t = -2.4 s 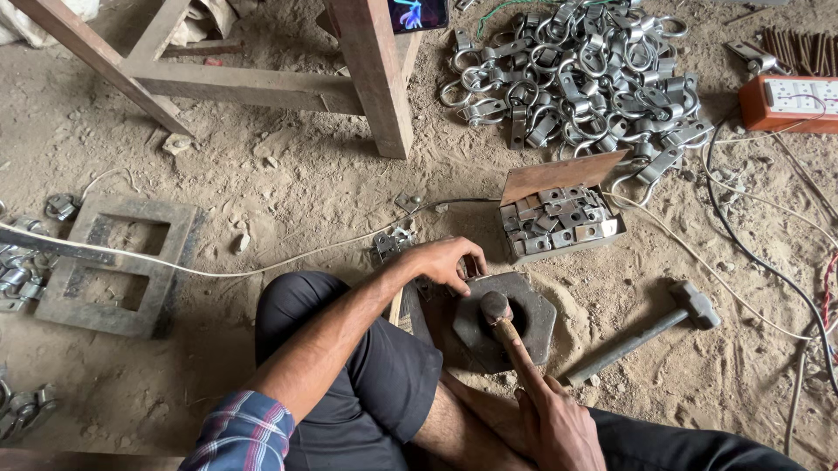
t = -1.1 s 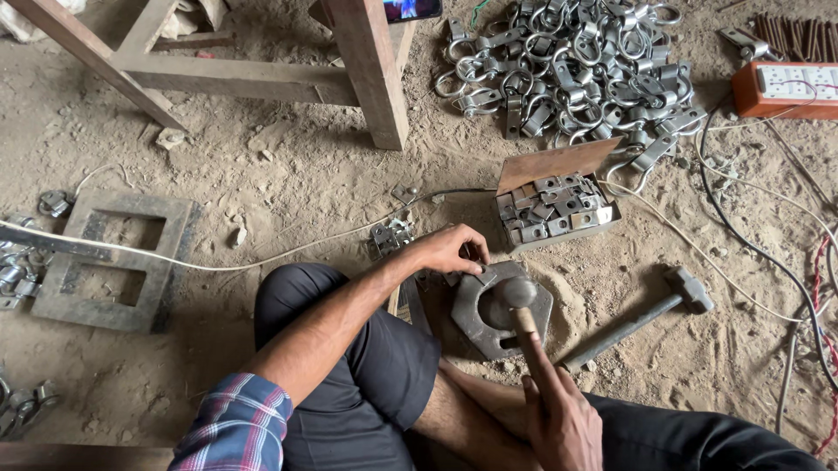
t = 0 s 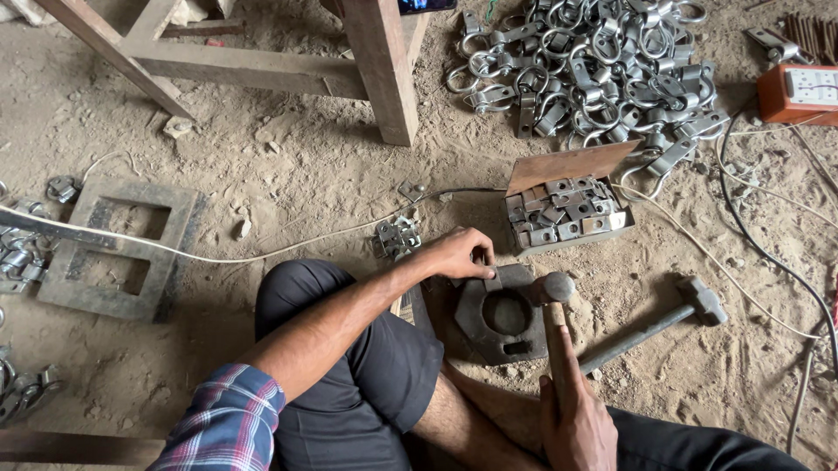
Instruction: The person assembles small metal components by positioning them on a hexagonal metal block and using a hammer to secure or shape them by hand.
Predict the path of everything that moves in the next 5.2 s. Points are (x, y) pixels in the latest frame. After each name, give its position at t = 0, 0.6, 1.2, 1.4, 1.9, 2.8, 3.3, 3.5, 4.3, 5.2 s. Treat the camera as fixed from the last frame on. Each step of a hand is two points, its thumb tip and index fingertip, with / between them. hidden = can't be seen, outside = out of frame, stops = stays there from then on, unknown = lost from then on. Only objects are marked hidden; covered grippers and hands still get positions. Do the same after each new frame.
wooden-handled ball-peen hammer: (558, 334) (560, 333) (561, 333) (562, 333) (562, 333) (565, 334) (560, 335) (558, 326) (514, 298) (563, 331)
left hand: (491, 276)/(488, 265) (490, 260)/(484, 255) (489, 261)/(487, 252) (492, 259)/(489, 253) (497, 281)/(495, 268) (498, 283)/(492, 267) (497, 282)/(492, 266) (500, 247)/(492, 249) (471, 196)/(469, 203) (492, 274)/(488, 263)
right hand: (545, 382)/(563, 322) (547, 377)/(567, 324) (548, 381)/(568, 323) (549, 379)/(570, 323) (551, 379)/(570, 325) (551, 381)/(572, 324) (549, 383)/(570, 327) (549, 377)/(570, 327) (511, 343)/(521, 291) (551, 369)/(566, 321)

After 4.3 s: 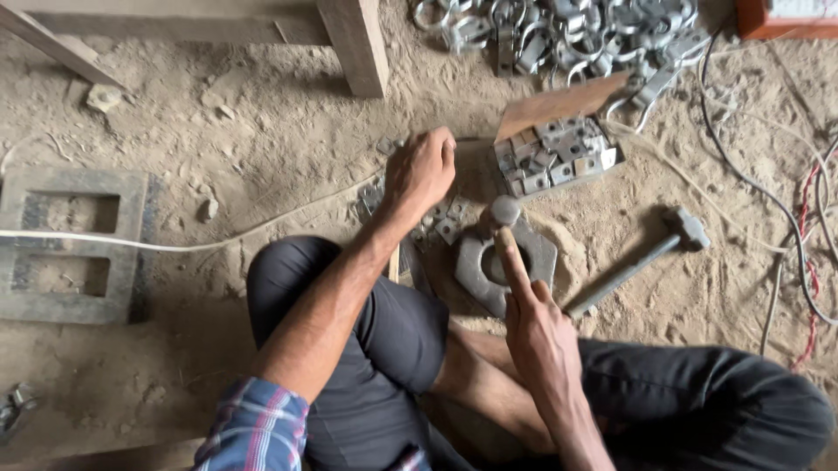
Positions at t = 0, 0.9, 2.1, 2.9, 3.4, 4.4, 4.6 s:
wooden-handled ball-peen hammer: (511, 255) (561, 282) (562, 282) (565, 265) (525, 251) (559, 272) (565, 276)
left hand: (452, 147)/(449, 155) (479, 230)/(474, 218) (486, 231)/(483, 219) (459, 169)/(463, 174) (457, 176)/(460, 176) (501, 140)/(506, 139) (510, 123)/(511, 118)
right hand: (511, 302)/(518, 246) (551, 321)/(564, 272) (555, 327)/(564, 269) (563, 312)/(571, 259) (525, 306)/(529, 238) (553, 314)/(564, 258) (558, 317)/(568, 251)

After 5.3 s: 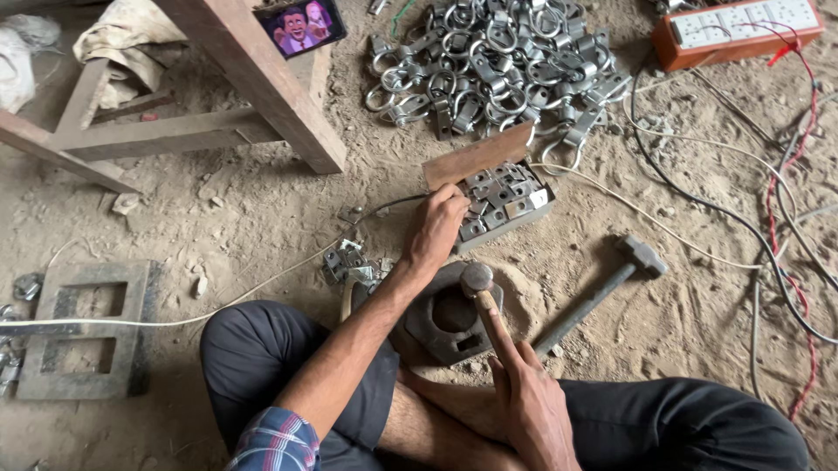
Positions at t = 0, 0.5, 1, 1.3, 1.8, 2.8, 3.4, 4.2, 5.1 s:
wooden-handled ball-peen hammer: (492, 318) (501, 324) (499, 322) (499, 324) (501, 324) (491, 320) (479, 303) (451, 301) (456, 299)
left hand: (465, 206)/(466, 202) (385, 224)/(388, 217) (378, 261)/(366, 250) (399, 268)/(394, 251) (400, 259)/(407, 253) (443, 275)/(444, 258) (403, 235)/(411, 236) (419, 265)/(430, 252) (419, 262)/(430, 249)
right hand: (494, 365)/(498, 307) (500, 369)/(503, 309) (501, 367)/(502, 311) (498, 368)/(502, 309) (499, 368)/(503, 309) (490, 364)/(490, 310) (478, 346)/(481, 295) (456, 343)/(453, 290) (459, 339)/(461, 293)

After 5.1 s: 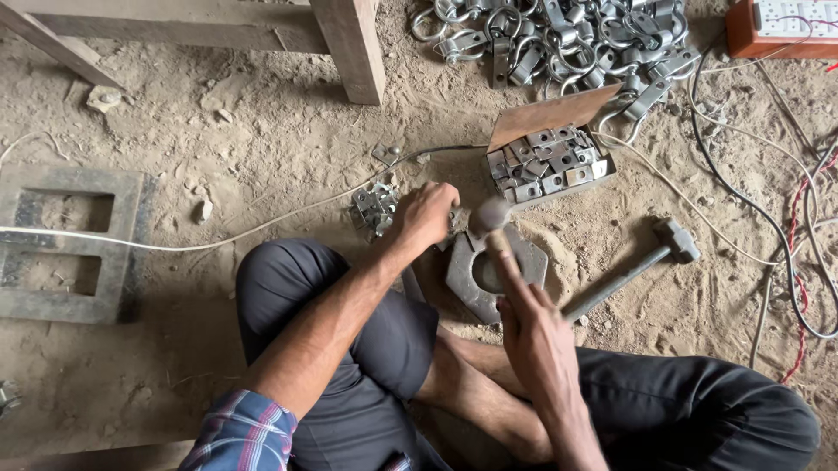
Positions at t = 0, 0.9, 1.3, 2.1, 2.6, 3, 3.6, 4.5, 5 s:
wooden-handled ball-peen hammer: (504, 260) (522, 277) (539, 253) (522, 279) (520, 306) (527, 302) (525, 302) (530, 307) (522, 310)
small metal plate with a hole: (474, 239) (477, 239) (481, 240) (476, 232) (482, 206) (536, 191) hidden hidden hidden
left hand: (437, 214)/(451, 201) (462, 228)/(468, 226) (434, 199)/(450, 196) (462, 224)/(464, 216) (466, 206)/(468, 188) (481, 186)/(485, 177) (549, 118)/(551, 126) (574, 159)/(573, 135) (372, 125)/(372, 122)
right hand: (504, 302)/(511, 254) (513, 315)/(530, 269) (531, 300)/(542, 245) (529, 328)/(529, 270) (530, 349)/(518, 290) (536, 347)/(527, 287) (535, 340)/(528, 285) (538, 349)/(526, 286) (528, 350)/(516, 290)

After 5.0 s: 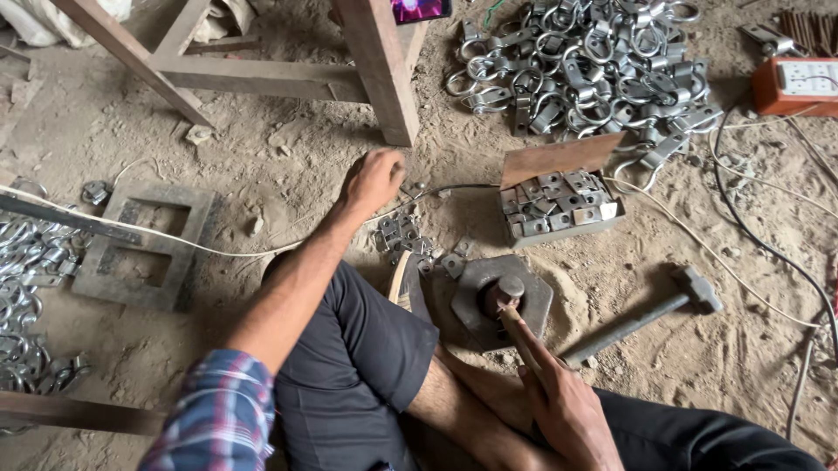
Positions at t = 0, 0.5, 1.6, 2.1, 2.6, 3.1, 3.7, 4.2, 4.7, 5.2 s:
wooden-handled ball-peen hammer: (520, 332) (514, 332) (518, 330) (516, 331) (517, 327) (519, 331) (521, 330) (520, 329) (524, 279) (523, 295)
small metal plate with a hole: hidden hidden hidden (474, 264) (480, 265) (485, 270) (489, 270) (493, 267) stops
left hand: (409, 164)/(409, 162) (400, 177)/(402, 180) (411, 176)/(413, 161) (472, 258)/(472, 252) (479, 260)/(481, 253) (482, 263)/(476, 258) (491, 270)/(485, 259) (483, 239)/(484, 244) (462, 219)/(471, 220) (482, 272)/(501, 262)
right hand: (523, 372)/(515, 312) (522, 373)/(517, 317) (523, 369)/(524, 317) (522, 371)/(519, 316) (520, 367)/(524, 314) (523, 369)/(527, 317) (527, 373)/(528, 317) (525, 370)/(520, 310) (515, 316)/(531, 270) (521, 338)/(534, 286)

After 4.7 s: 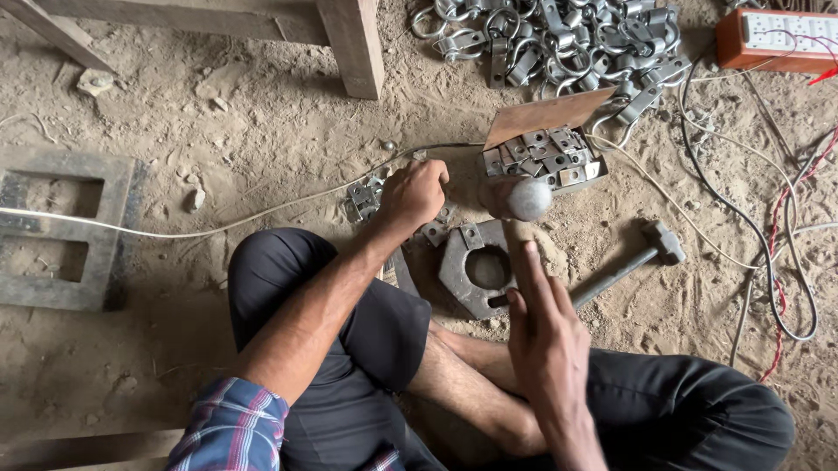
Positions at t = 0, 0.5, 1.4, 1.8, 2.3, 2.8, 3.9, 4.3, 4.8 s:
wooden-handled ball-peen hammer: (525, 255) (510, 266) (548, 289) (546, 287) (525, 253) (539, 271) (551, 283) (520, 242) (513, 267)
left hand: (429, 181)/(437, 182) (452, 237)/(471, 226) (463, 220)/(471, 220) (471, 221)/(469, 215) (438, 174)/(451, 177) (470, 223)/(479, 215) (454, 207)/(463, 192) (424, 167)/(444, 162) (459, 222)/(468, 218)
right hand: (515, 294)/(534, 245) (511, 310)/(521, 256) (542, 329)/(554, 279) (542, 324)/(552, 275) (520, 290)/(531, 247) (534, 307)/(544, 260) (544, 322)/(559, 276) (514, 287)/(525, 241) (515, 314)/(522, 259)

